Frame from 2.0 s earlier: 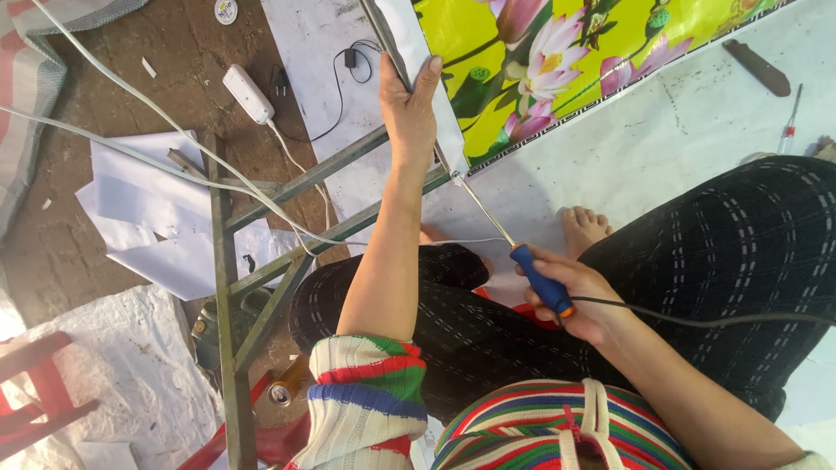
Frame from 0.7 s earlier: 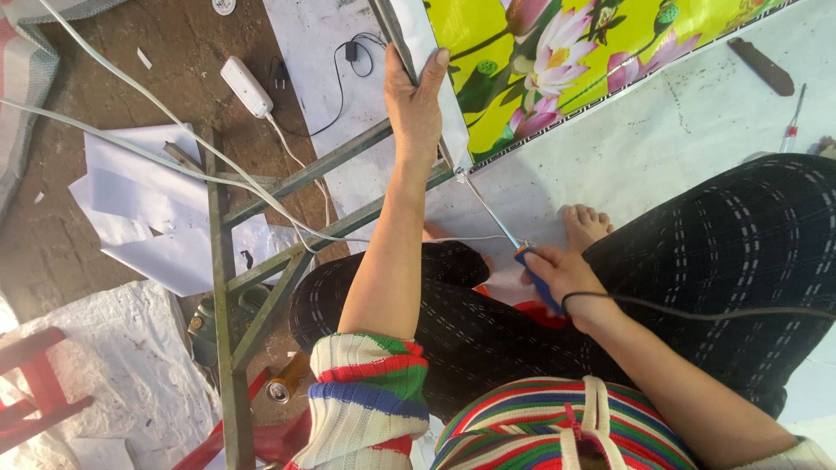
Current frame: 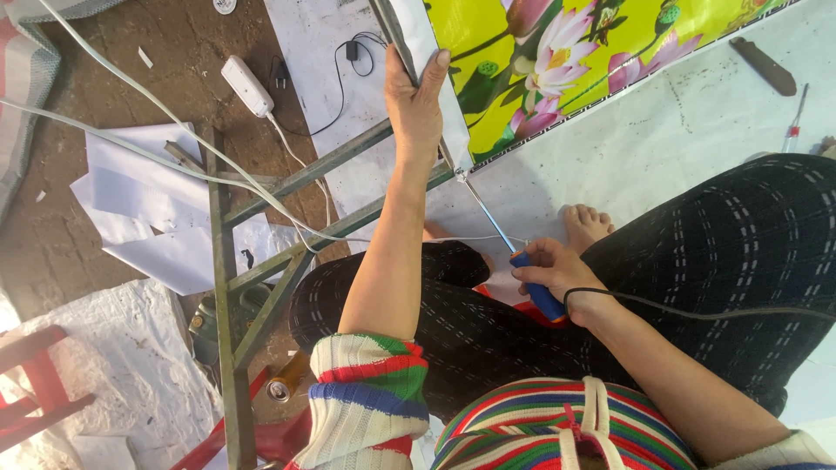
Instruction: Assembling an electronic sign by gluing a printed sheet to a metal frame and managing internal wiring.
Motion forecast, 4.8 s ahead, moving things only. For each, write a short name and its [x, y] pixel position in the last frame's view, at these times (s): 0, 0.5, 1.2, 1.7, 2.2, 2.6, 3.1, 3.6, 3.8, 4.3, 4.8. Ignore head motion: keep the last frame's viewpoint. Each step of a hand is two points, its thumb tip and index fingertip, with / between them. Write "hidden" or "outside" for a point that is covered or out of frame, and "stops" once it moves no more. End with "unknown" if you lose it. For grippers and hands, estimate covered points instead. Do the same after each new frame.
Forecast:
blue and orange handled screwdriver: [516, 256] [512, 208] [468, 144] [518, 181] [526, 186] [497, 254] stops
yellow lotus printed sheet: [577, 52] [584, 46] [571, 38] [570, 34] [594, 14] outside outside outside stops
left hand: [444, 59]/[429, 43] [445, 54]/[431, 39] [444, 54]/[429, 44] [442, 56]/[431, 47] [437, 70]/[428, 53] [436, 75]/[426, 48] [452, 81]/[436, 58] [400, 48]/[398, 78] [390, 47]/[363, 55] [401, 47]/[398, 74] [401, 55]/[384, 74]
right hand: [517, 273]/[520, 259] [494, 202]/[486, 217] [462, 170]/[471, 180] [516, 195]/[514, 196] [523, 193]/[529, 178] [447, 154]/[476, 149] [461, 154]/[463, 149] [463, 157]/[463, 168] [464, 156]/[461, 167] [456, 158]/[458, 166] [454, 154]/[457, 168]

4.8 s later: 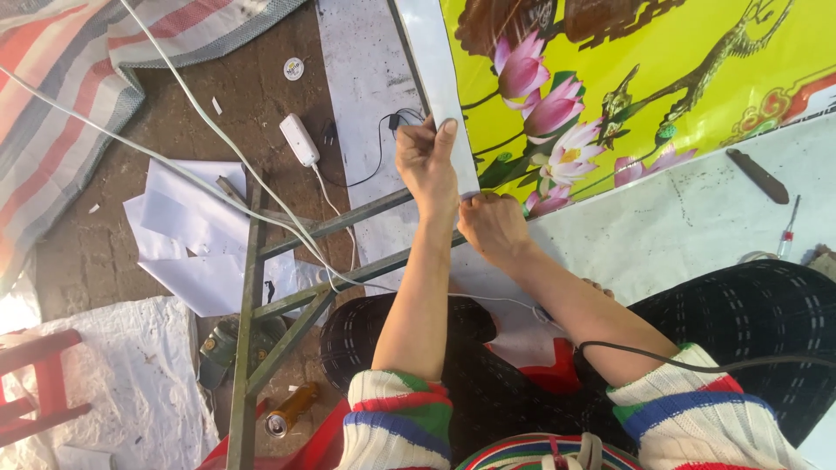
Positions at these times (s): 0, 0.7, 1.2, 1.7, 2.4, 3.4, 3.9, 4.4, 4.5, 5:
yellow lotus printed sheet: [617, 91] [619, 49] [619, 54] [610, 59] [599, 56] [589, 48] [582, 53] [610, 62] [615, 61] [616, 82]
left hand: [448, 124]/[430, 137] [455, 139]/[438, 120] [446, 150]/[443, 124] [456, 144]/[439, 120] [457, 144]/[438, 122] [454, 147]/[436, 125] [453, 147]/[433, 125] [459, 152]/[449, 129] [460, 148]/[447, 127] [467, 140]/[457, 116]
right hand: [476, 211]/[478, 223] [411, 51]/outside [417, 144]/[401, 96] [422, 111]/[413, 44] [392, 70]/outside [399, 18]/outside [445, 126]/[409, 82] [456, 166]/[436, 128] [475, 184]/[476, 157] [486, 203]/[490, 216]

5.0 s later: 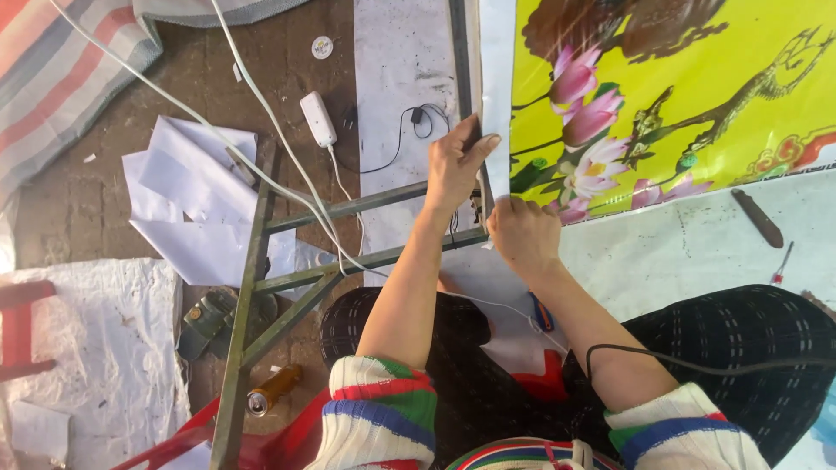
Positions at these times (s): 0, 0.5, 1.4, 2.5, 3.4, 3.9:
yellow lotus printed sheet: [650, 102] [648, 112] [622, 121] [633, 118] [624, 113] [636, 86]
left hand: [496, 140]/[488, 116] [500, 175]/[476, 121] [508, 178]/[489, 162] [506, 187]/[485, 174] [497, 210]/[471, 191] [513, 206]/[480, 192]
right hand: [503, 206]/[506, 219] [498, 212]/[501, 217] [493, 246]/[504, 255] [494, 240]/[494, 253] [504, 243]/[505, 243] [617, 200]/[587, 210]

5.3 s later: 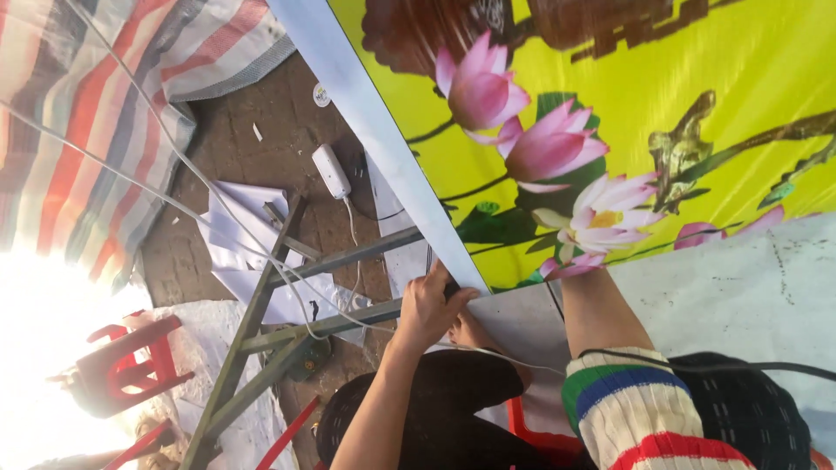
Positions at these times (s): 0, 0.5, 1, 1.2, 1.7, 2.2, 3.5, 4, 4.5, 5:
yellow lotus printed sheet: [588, 131] [613, 167] [621, 203] [612, 208] [614, 210] [615, 238] [573, 245] [593, 245] [585, 250] [572, 251]
left hand: [483, 296]/[455, 285] [470, 305]/[453, 279] [460, 298]/[440, 266] [460, 303]/[443, 270] [456, 297]/[442, 253] [463, 294]/[449, 260] [461, 286]/[450, 258] [465, 276]/[446, 239] stops
right hand: [602, 192]/[602, 191] [594, 217]/[600, 214] [561, 318]/[565, 314] [542, 310]/[548, 304] [550, 308]/[557, 305] [484, 307]/[480, 304] [465, 296]/[465, 296] [474, 298]/[471, 291] stops

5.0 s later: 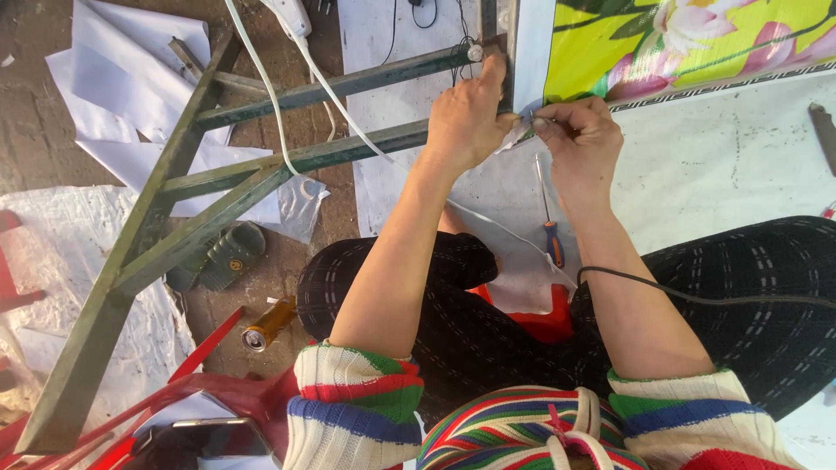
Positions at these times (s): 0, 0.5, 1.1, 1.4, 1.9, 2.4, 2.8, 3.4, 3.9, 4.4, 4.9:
yellow lotus printed sheet: [666, 46] [671, 49] [668, 54] [660, 59] [657, 63] [655, 67] [651, 64] [665, 81] [646, 78] [654, 105] [651, 96]
right hand: [535, 127]/[537, 115] [525, 130]/[529, 118] [528, 123]/[531, 113] [526, 120]/[531, 109] [526, 120]/[532, 109] [526, 114]/[531, 103] [527, 116]/[530, 107] [605, 120]/[611, 119] [491, 153]/[528, 144] [528, 159]/[533, 166] [511, 152]/[522, 162]

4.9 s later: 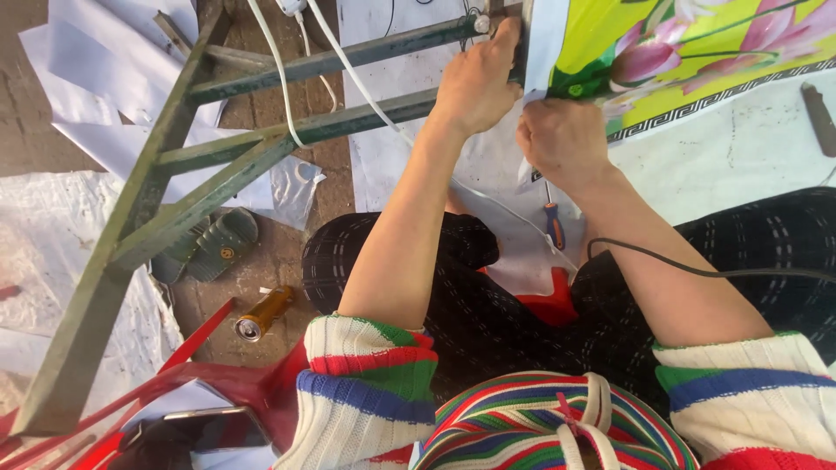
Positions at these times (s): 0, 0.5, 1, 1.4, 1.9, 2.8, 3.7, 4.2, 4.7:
yellow lotus printed sheet: [673, 55] [679, 59] [704, 33] [708, 43] [687, 37] [659, 37] [668, 46] [659, 48] [659, 50]
left hand: [509, 90]/[509, 36] [536, 69]/[508, 40] [522, 98]/[515, 30] [526, 92]/[514, 36] stops
right hand: [526, 120]/[538, 129] [523, 114]/[532, 117] [587, 161]/[587, 138] [573, 179]/[563, 169] [566, 131]/[570, 123] [543, 92]/[550, 78] [540, 98]/[546, 82] [546, 91]/[548, 80] [547, 91]/[548, 82]

